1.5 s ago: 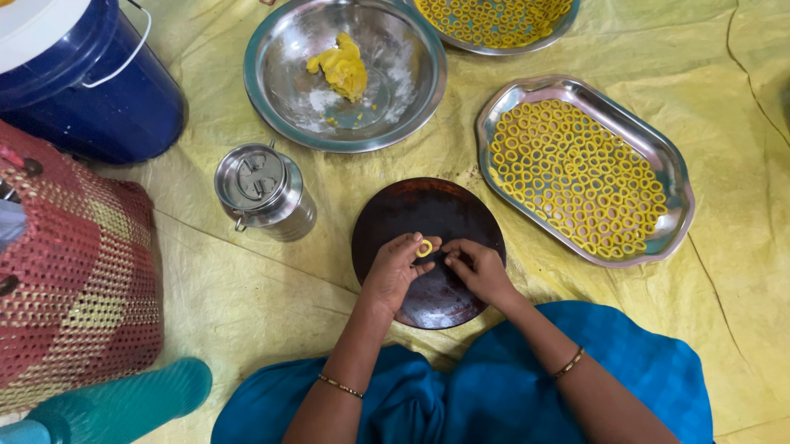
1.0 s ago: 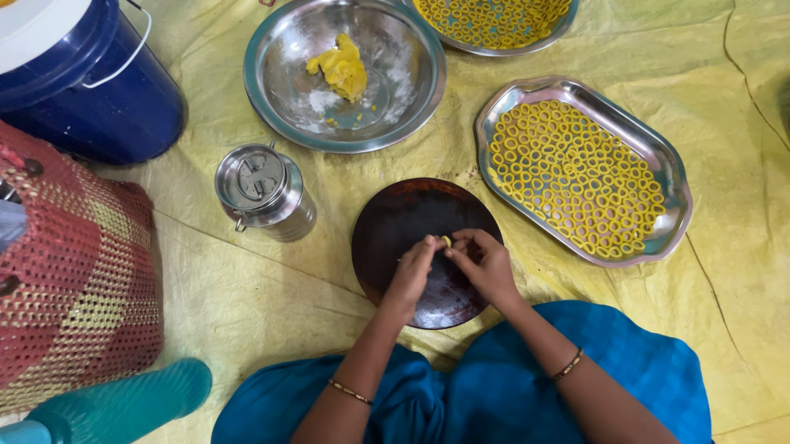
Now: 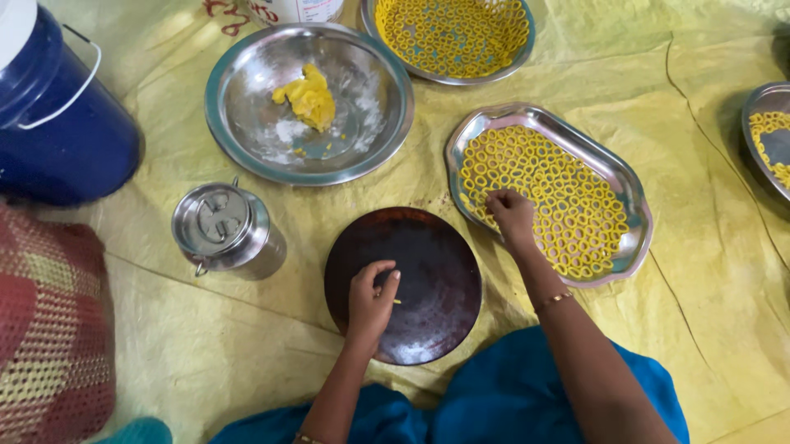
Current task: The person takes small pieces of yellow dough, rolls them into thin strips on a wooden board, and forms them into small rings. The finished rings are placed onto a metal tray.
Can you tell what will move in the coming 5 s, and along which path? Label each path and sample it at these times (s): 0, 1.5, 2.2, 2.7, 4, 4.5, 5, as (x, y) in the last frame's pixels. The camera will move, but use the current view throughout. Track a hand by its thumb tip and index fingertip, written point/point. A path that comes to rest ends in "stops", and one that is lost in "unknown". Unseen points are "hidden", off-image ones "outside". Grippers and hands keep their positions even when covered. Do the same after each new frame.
small yellow dough ring: (490, 201) (474, 195) (471, 196) (478, 207) (471, 200) hidden hidden
left hand: (397, 275)/(393, 266) (388, 268)/(388, 261) (387, 267)/(387, 259) (389, 267)/(390, 260) (391, 269)/(392, 262) (373, 260)/(376, 258) (352, 259)/(354, 253)
right hand: (485, 193)/(484, 193) (479, 190)/(468, 188) (478, 191)/(465, 189) (481, 198)/(468, 198) (478, 199)/(464, 191) (480, 191)/(469, 183) (387, 273)/(383, 263)

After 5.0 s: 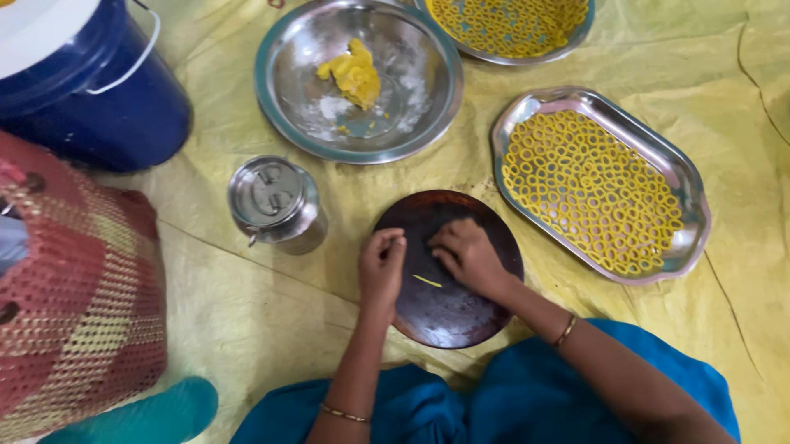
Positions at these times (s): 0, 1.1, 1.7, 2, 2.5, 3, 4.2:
round steel bowl with dough: (359, 79) (348, 88) (356, 97) stops
small piece of yellow dough: hidden hidden hidden (393, 188) (412, 246) (432, 311) (433, 235)
left hand: (402, 240)/(402, 233) (361, 228)/(364, 220) (366, 224)/(371, 221) (364, 225)/(370, 222) (366, 236)/(370, 232) (373, 236)/(377, 231) (366, 280)/(364, 270)
right hand: (437, 256)/(433, 246) (411, 164)/(407, 166) (342, 160)/(355, 145) (396, 193)/(389, 182) (393, 245)/(424, 214) (389, 355)/(402, 301) (423, 192)/(445, 156)

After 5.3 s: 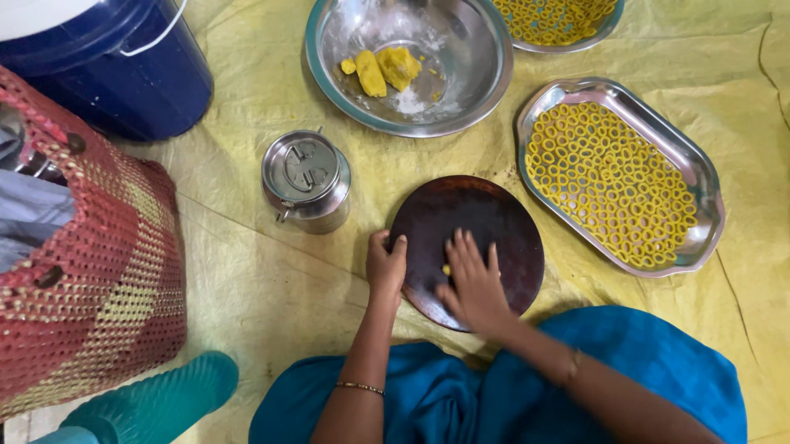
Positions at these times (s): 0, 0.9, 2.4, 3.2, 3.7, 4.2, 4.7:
small piece of yellow dough: (449, 270) (486, 269) (471, 224) (497, 260) (491, 236) (486, 212) (480, 280)
left hand: (403, 237)/(390, 232) (402, 237)/(391, 233) (385, 230)/(390, 231) (393, 232)/(394, 234) stops
right hand: (435, 284)/(450, 238) (418, 294)/(426, 239) (406, 174)/(430, 132) (519, 269)/(518, 256) (451, 294)/(471, 253) (482, 167)/(512, 134) (436, 298)/(460, 249)

